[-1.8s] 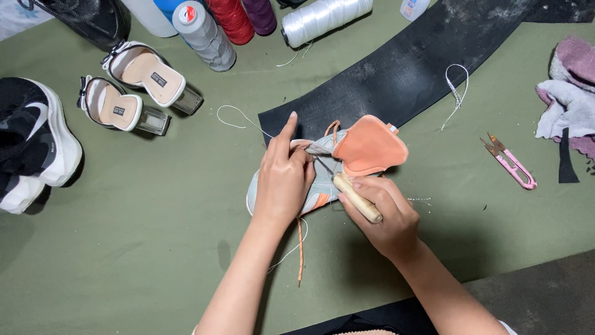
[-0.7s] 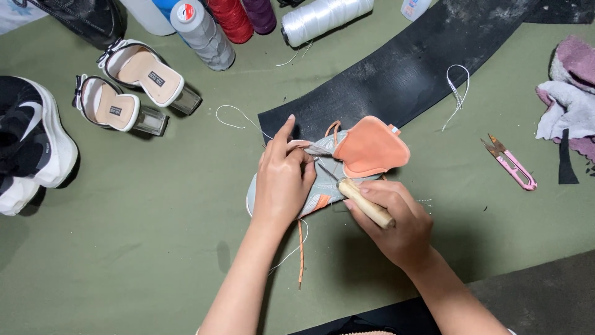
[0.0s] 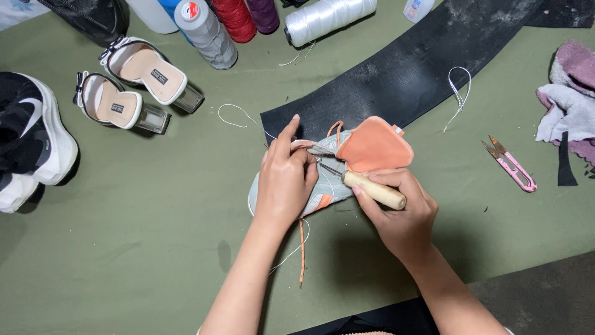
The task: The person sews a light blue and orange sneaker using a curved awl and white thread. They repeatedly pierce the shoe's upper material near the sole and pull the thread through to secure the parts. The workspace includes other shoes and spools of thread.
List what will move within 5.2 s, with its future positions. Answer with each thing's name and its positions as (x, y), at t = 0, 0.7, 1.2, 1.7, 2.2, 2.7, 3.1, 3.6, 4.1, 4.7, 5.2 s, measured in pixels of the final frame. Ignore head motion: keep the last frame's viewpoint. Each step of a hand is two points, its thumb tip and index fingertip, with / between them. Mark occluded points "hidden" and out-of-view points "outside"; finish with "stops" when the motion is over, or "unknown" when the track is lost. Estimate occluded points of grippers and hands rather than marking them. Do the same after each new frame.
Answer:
right hand: (357, 181)/(373, 181) (354, 181)/(373, 179) (362, 175)/(385, 180) (367, 172)/(385, 176) (366, 180)/(380, 179) (362, 180)/(374, 179) stops

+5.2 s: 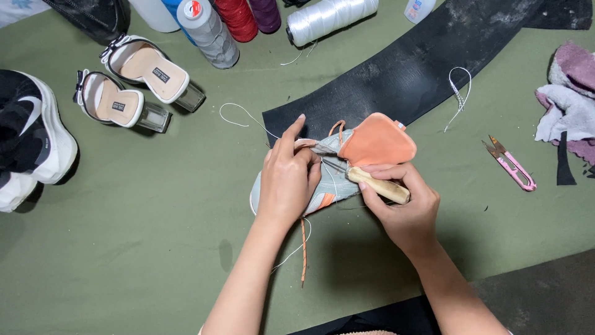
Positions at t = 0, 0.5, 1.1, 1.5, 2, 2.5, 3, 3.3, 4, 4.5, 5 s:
wooden-handled awl: (372, 181) (376, 177) (375, 168) (374, 165) (374, 162) (387, 167) (379, 166) (375, 165) (383, 169) (388, 173) (391, 165)
left hand: (313, 162)/(312, 166) (314, 161)/(313, 166) (310, 163)/(309, 162) (310, 162)/(313, 159) (313, 166)/(314, 161) (311, 165)/(312, 163) (313, 165)/(313, 162) (313, 165)/(314, 160) (336, 175)/(314, 174) (323, 171)/(320, 167) (318, 169)/(318, 166)
right hand: (362, 178)/(375, 177) (364, 179)/(379, 172) (370, 169)/(379, 163) (370, 166)/(379, 158) (364, 164)/(373, 155) (381, 167)/(391, 159) (374, 168)/(383, 159) (368, 169)/(379, 158) (375, 170)/(386, 165) (385, 170)/(393, 167) (398, 153)/(401, 154)

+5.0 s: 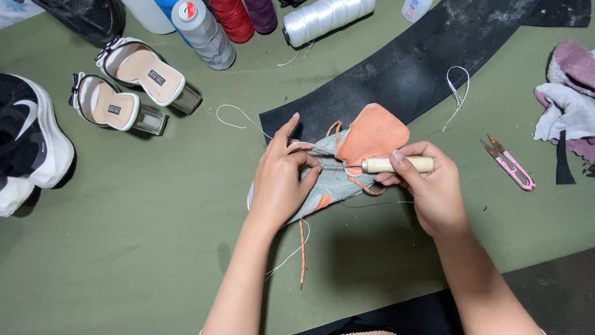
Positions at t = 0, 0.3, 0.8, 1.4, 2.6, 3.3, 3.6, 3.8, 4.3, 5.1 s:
wooden-handled awl: (389, 166) (386, 154) (380, 182) (378, 174) (366, 172) (362, 170) (361, 169) (362, 168) (362, 168) (366, 179)
left hand: (315, 171)/(315, 168) (315, 171)/(314, 170) (322, 175)/(319, 180) (320, 183)/(318, 181) (314, 187)/(313, 186) (300, 172)/(301, 174) (300, 176)/(307, 171) (302, 177)/(306, 172) (305, 164)/(301, 168) (300, 167)/(299, 169)
right hand: (395, 154)/(398, 155) (380, 149)/(389, 142) (374, 182)/(385, 179) (370, 168)/(384, 169) (364, 170)/(372, 167) (358, 167)/(368, 164) (356, 165)/(366, 163) (357, 164)/(366, 162) (355, 165)/(366, 160) (364, 181)/(365, 178)

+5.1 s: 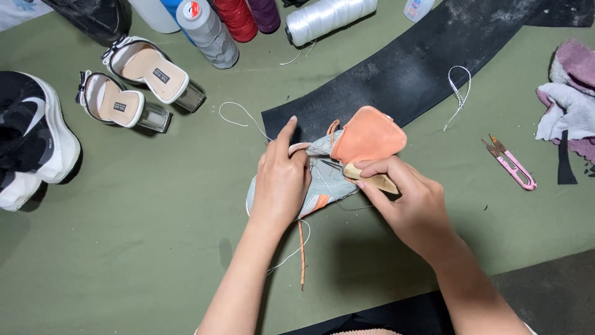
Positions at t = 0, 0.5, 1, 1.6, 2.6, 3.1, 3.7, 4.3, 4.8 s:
wooden-handled awl: (364, 177) (359, 190) (360, 187) (360, 192) (368, 183) (373, 180) (369, 183) (362, 185) (371, 261)
white sewing thread: (325, 182) (328, 183) (330, 181) (333, 180) (331, 181) (332, 182) (331, 183) (320, 177) (319, 234)
left hand: (300, 165)/(300, 167) (301, 168)/(299, 169) (302, 166)/(301, 169) (305, 169)/(302, 171) (301, 162)/(298, 168) (297, 158)/(295, 167) (297, 165)/(294, 170) (303, 169)/(303, 169) (315, 215)/(321, 200)
right hand: (363, 178)/(364, 176) (356, 185)/(359, 189) (361, 182)/(361, 189) (358, 187)/(363, 190) (369, 179)/(375, 176) (372, 175)/(378, 171) (371, 178)/(378, 177) (366, 177)/(370, 175) (376, 248)/(383, 250)

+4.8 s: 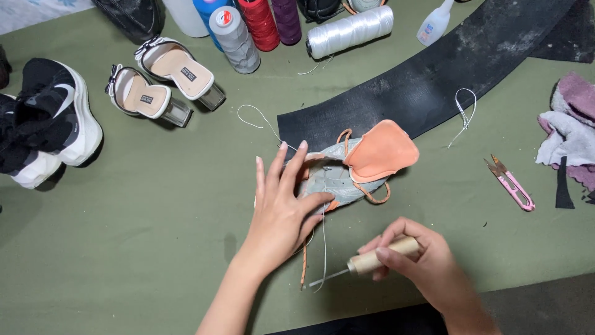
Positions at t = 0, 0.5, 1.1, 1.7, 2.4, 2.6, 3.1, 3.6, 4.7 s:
light blue and orange sneaker: (333, 179) (327, 179) (327, 179) (324, 178) (331, 180) (327, 182) (335, 192) (331, 185) (330, 186)
wooden-handled awl: (374, 260) (509, 202) (499, 202) stops
white sewing thread: (324, 233) (259, 219) (290, 238) (344, 212) (356, 187) (342, 190) (303, 155) (332, 196) (326, 196)
left hand: (322, 214)/(330, 200) (223, 225)/(249, 238) (264, 270)/(285, 276) (297, 194)/(275, 159) (306, 153)/(304, 164) (310, 160)/(311, 161) (300, 143)/(303, 151) (279, 144)/(281, 155) (278, 139)/(283, 148)
right hand: (379, 249)/(385, 253) (520, 201)/(527, 203) (413, 212)/(423, 192) (351, 205)/(326, 201) (361, 170)/(341, 188) (345, 176)/(329, 193) (347, 195)/(335, 212) (360, 204)/(341, 221) (361, 185)/(352, 207)

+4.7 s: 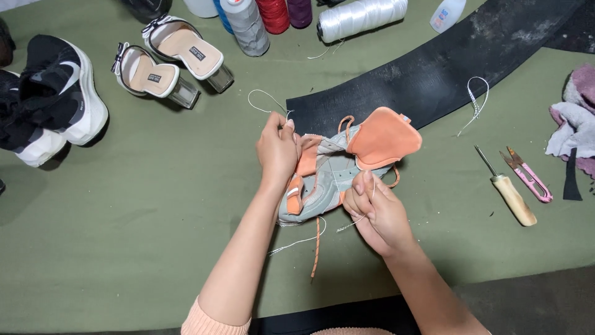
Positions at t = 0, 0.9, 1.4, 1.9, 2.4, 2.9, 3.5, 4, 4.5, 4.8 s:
light blue and orange sneaker: (340, 171) (342, 172) (342, 172) (357, 202) (370, 232) (374, 239) (370, 247) (373, 244) (371, 250) (370, 250)
white sewing thread: (335, 181) (360, 199) (363, 200) (363, 200) (245, 199) (264, 251) (265, 235) (242, 212) (248, 259) (247, 264)
left hand: (287, 123)/(291, 133) (184, 157)/(186, 172) (301, 189)/(277, 154) (344, 251)/(352, 238) (301, 211)/(310, 195) (242, 258)/(251, 267) (242, 230)/(258, 237) (205, 202)/(226, 208) (198, 262)/(218, 268) (196, 275)/(215, 279)
right hand: (371, 171)/(362, 192) (417, 230)/(389, 248) (379, 214)/(368, 196) (373, 218)/(365, 205) (384, 243)/(377, 239) (427, 262)/(424, 266) (338, 240)/(331, 217) (342, 237)/(336, 208) (316, 246)/(305, 227) (316, 243)/(317, 241)

